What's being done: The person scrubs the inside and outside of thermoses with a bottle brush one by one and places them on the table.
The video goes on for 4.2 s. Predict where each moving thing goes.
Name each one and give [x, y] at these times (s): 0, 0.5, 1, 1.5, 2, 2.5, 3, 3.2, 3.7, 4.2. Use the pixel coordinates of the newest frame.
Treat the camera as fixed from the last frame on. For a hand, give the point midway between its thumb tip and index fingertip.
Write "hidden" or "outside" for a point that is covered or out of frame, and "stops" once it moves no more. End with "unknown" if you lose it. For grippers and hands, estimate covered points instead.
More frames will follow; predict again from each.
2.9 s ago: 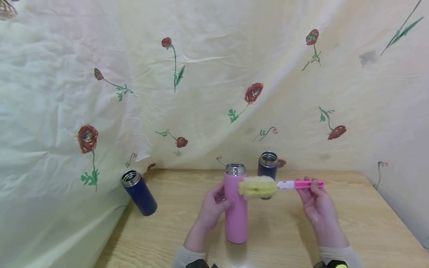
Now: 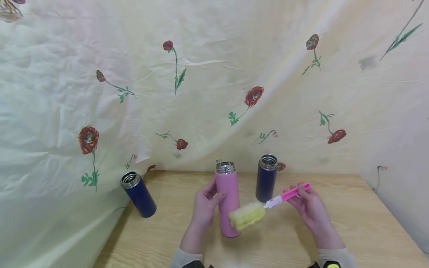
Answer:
tall pink thermos: [229, 199] [230, 201] [233, 206] [234, 210] [233, 203] [235, 205] [234, 203] [233, 203] [227, 199] [227, 189]
yellow sponge bottle brush with pink handle: [268, 205] [267, 213] [274, 196] [276, 191] [279, 186] [281, 183] [278, 185] [276, 189] [270, 203] [269, 214]
left hand: [230, 183] [233, 184] [237, 187] [243, 195] [238, 188] [239, 187] [237, 186] [234, 184] [227, 180] [225, 171]
right hand: [304, 186] [301, 187] [312, 184] [315, 183] [319, 183] [324, 184] [320, 185] [315, 184] [306, 184] [304, 189]

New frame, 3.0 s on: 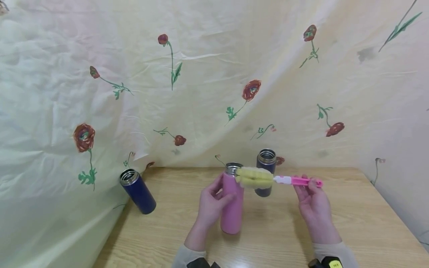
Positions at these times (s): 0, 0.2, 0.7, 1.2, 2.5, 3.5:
tall pink thermos: [233, 199] [231, 198] [226, 194] [225, 184] stops
yellow sponge bottle brush with pink handle: [277, 179] [274, 184] [269, 197] [268, 208] [259, 206] [258, 209]
left hand: [236, 182] [233, 179] [226, 176] [223, 167] [221, 163] [222, 167]
right hand: [318, 178] [313, 178] [305, 178] [303, 183] [301, 193] [300, 193]

